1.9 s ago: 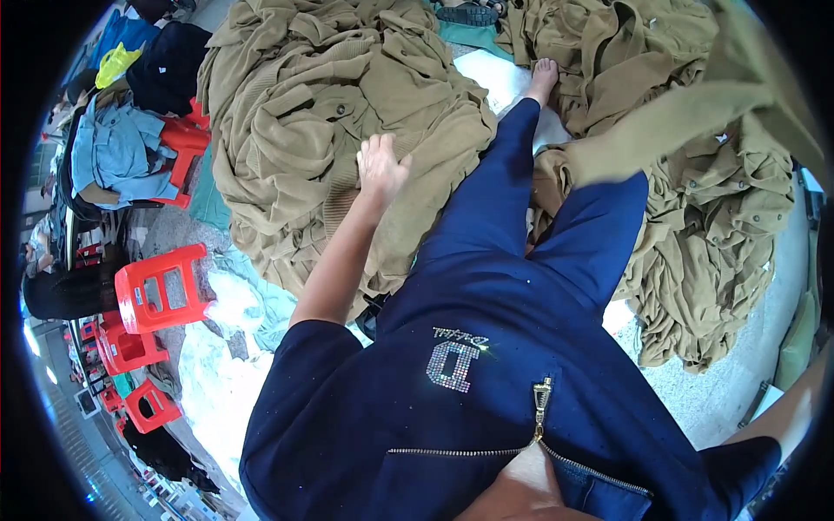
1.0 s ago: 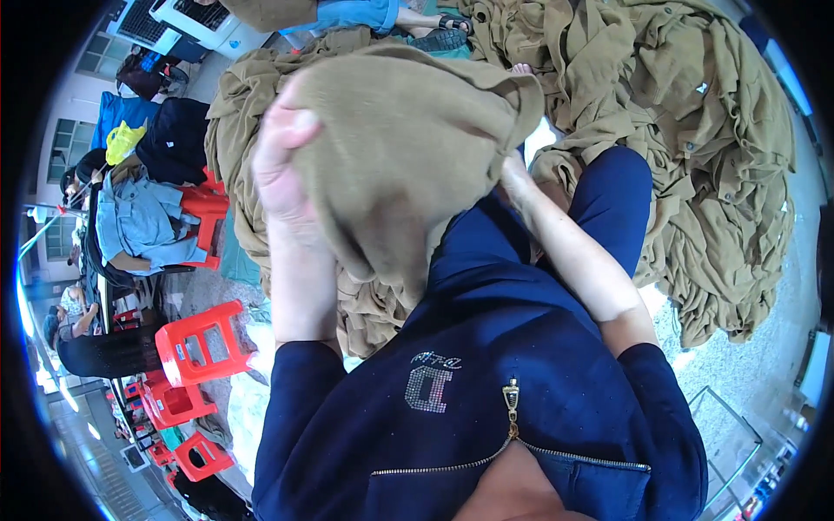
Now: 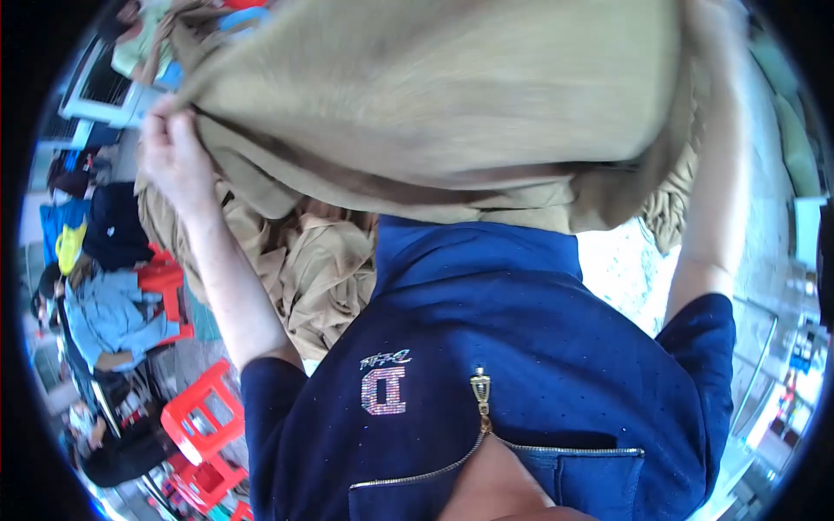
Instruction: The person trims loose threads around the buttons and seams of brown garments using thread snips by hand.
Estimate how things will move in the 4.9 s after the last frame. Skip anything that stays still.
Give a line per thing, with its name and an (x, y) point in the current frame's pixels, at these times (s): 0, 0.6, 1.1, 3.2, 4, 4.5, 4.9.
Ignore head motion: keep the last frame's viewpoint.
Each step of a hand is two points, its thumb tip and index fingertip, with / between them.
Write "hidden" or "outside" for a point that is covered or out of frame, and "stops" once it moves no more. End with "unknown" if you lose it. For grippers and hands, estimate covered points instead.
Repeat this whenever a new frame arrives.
brown buttoned cardigan: (450, 111) (486, 155) (490, 156) (492, 148) (514, 146) (494, 149) (499, 123)
black thread snips: (543, 111) (598, 147) (611, 164) (681, 153) (716, 132) (592, 156) (465, 157)
left hand: (165, 136)/(169, 120) (362, 204)/(363, 220) (342, 199)/(345, 205) (392, 195)/(377, 178) (393, 170)/(386, 156) (371, 162)/(372, 163) (412, 141)/(419, 138)

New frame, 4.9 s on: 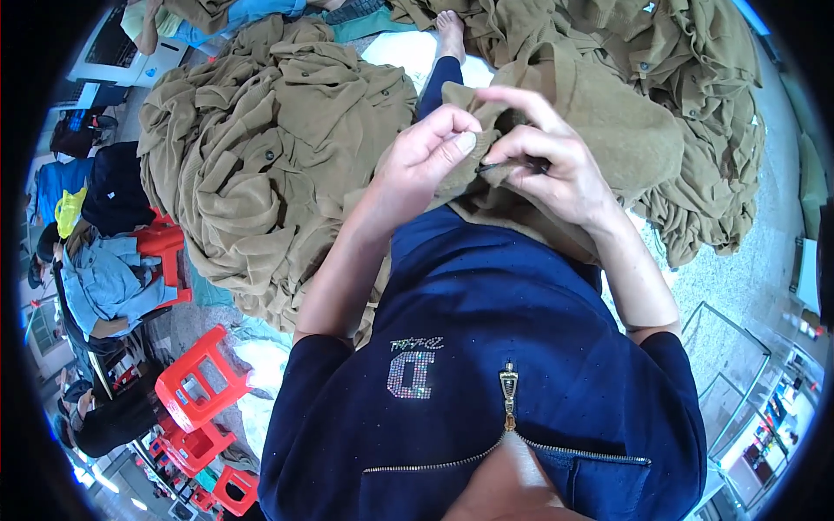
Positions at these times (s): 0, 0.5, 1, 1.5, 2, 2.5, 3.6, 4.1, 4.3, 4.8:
brown buttoned cardigan: (560, 137) (557, 130) (560, 138) (562, 142) (549, 143) (559, 132) (570, 146) (541, 155) (534, 155) (540, 134)
black thread snips: (519, 165) (510, 200) (514, 184) (531, 175) (569, 255) (515, 238) (494, 195) (581, 211) (579, 210) (527, 249)
left hand: (462, 134)/(469, 131) (464, 145)/(469, 146) (479, 182)/(478, 165) (447, 174)/(440, 163) (432, 169)/(435, 174) (484, 200)/(488, 183) (449, 177)/(442, 165) (403, 211)/(400, 212) (395, 186)/(395, 187) (492, 195)/(489, 185)
right hand: (514, 173)/(498, 160) (493, 172)/(491, 163) (488, 181)/(492, 153) (535, 178)/(535, 163) (551, 206)/(555, 198) (509, 208)/(518, 204) (500, 190)/(506, 181) (578, 214)/(583, 198) (584, 208)/(587, 193) (517, 220)/(514, 203)

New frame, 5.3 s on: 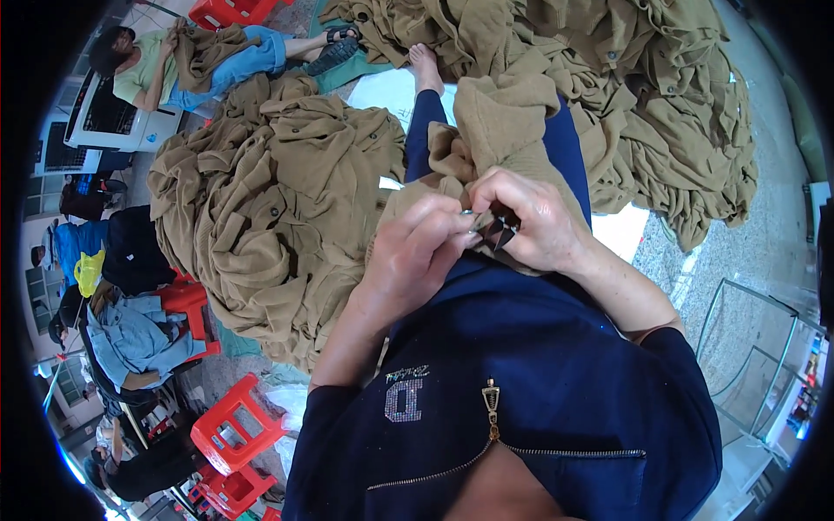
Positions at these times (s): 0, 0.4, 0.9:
brown buttoned cardigan: (495, 150) (489, 160) (480, 189)
black thread snips: (502, 231) (502, 208) (580, 212)
left hand: (466, 238)/(468, 221) (441, 215)/(437, 206) (394, 250)/(388, 244)
right hand: (479, 227)/(488, 208) (509, 213)/(503, 195) (549, 199)/(546, 190)

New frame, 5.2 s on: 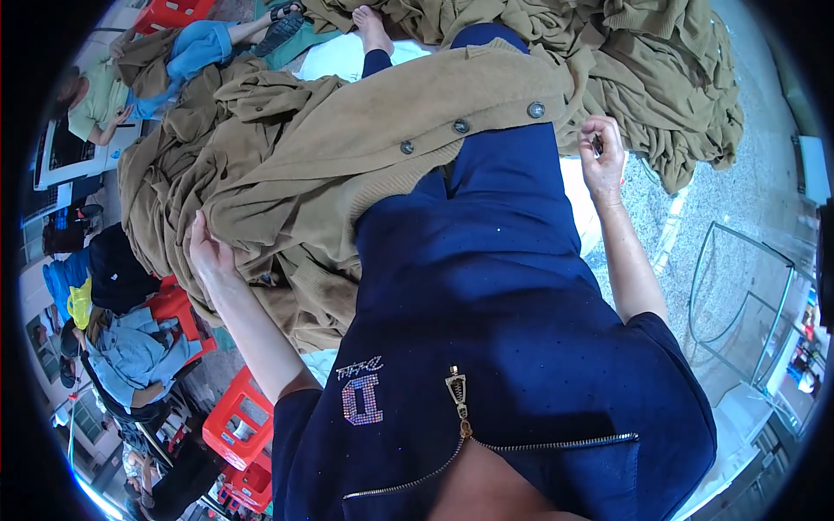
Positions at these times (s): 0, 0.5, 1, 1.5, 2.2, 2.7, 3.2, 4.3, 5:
brown buttoned cardigan: (378, 143) (368, 151) (325, 167) (470, 100) (436, 125) (336, 139) (431, 113) (441, 144) (479, 126)
black thread snips: (597, 143) (515, 121) (419, 109) hidden hidden hidden hidden (400, 181) (381, 190)
left hand: (197, 216)/(205, 206) (208, 220)/(212, 213) (191, 187)/(194, 185) (485, 150)/(479, 126) (335, 160)/(333, 158) (83, 319)/(78, 284) (138, 145)/(150, 142) (369, 180)/(357, 156) (355, 202)/(345, 184)
right hand: (584, 137)/(586, 127) (418, 148)/(416, 137) (417, 121)/(414, 115) unknown

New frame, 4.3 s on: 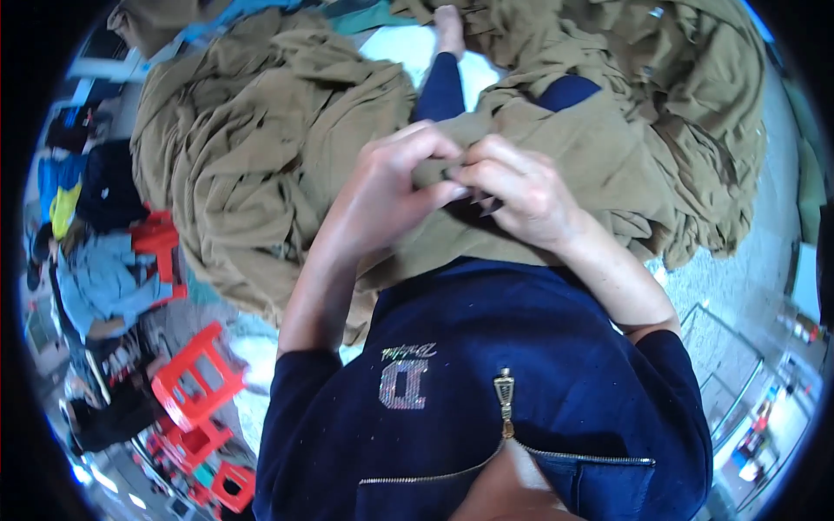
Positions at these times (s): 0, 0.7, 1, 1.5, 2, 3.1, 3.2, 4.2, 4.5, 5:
brown buttoned cardigan: (534, 182) (556, 173) (541, 170) (486, 189) (484, 196) (476, 192) (467, 195) (517, 182) (516, 184) (484, 188)
black thread snips: (483, 202) (456, 202) (478, 185) (537, 158) hidden (555, 121) (542, 169) (499, 173) (495, 204) (544, 133)
left hand: (450, 190)/(448, 162) (416, 204)/(410, 182) (431, 206)/(411, 199) (409, 190)/(400, 181) (365, 176)/(355, 183) (358, 161)/(361, 159) (375, 149)/(381, 147) (453, 172)/(452, 165) (440, 171)/(438, 161) (373, 161)/(367, 172)
right hand: (465, 189)/(461, 179) (446, 199)/(453, 183) (462, 191)/(461, 180) (539, 155)/(530, 143) (527, 156)/(515, 138) (537, 129)/(534, 115) (523, 130)/(525, 123) (473, 173)/(482, 155) (482, 174)/(488, 166) (550, 132)/(540, 120)

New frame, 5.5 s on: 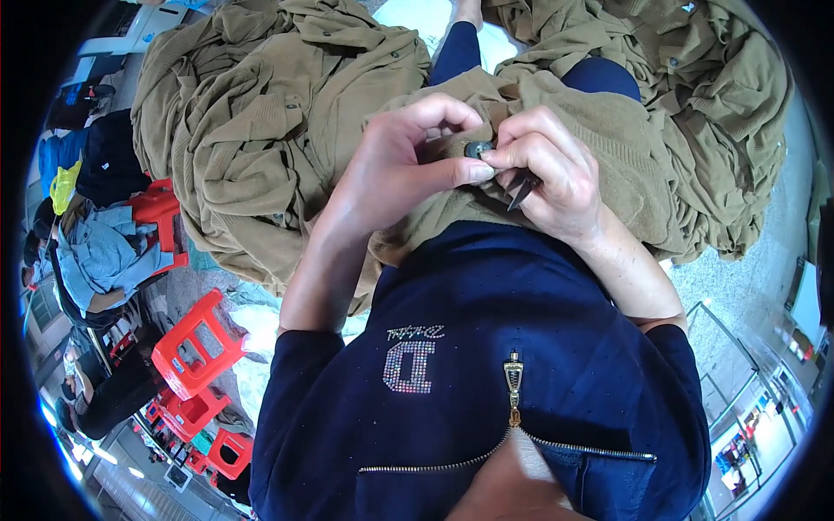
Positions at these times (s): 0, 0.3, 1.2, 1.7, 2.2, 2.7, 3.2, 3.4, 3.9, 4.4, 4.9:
brown buttoned cardigan: (521, 163) (524, 159) (510, 175) (531, 151) (638, 177) (525, 148) (645, 4) (728, 51) (758, 76) hidden hidden
brown buttoned cardigan: hidden hidden hidden hidden hidden hidden (351, 148) (353, 133) (347, 123) (234, 60) (538, 111)
black thread snips: (521, 190) (511, 161) (573, 149) (525, 228) (513, 175) (511, 148) hidden hidden hidden hidden hidden
left hand: (480, 156)/(476, 138) (471, 167)/(465, 148) (385, 169)/(380, 166) (493, 133)/(502, 139) (480, 182)/(481, 167) (476, 151)/(474, 146) (334, 158)/(318, 155) (334, 122)/(314, 118) (297, 118)/(291, 110) unknown
right hand: (496, 168)/(504, 157) (475, 163)/(492, 136) (578, 150)/(579, 139) (513, 186)/(511, 169) (490, 177)/(503, 158) (498, 160)/(506, 145) (596, 25)/(607, 11) unknown

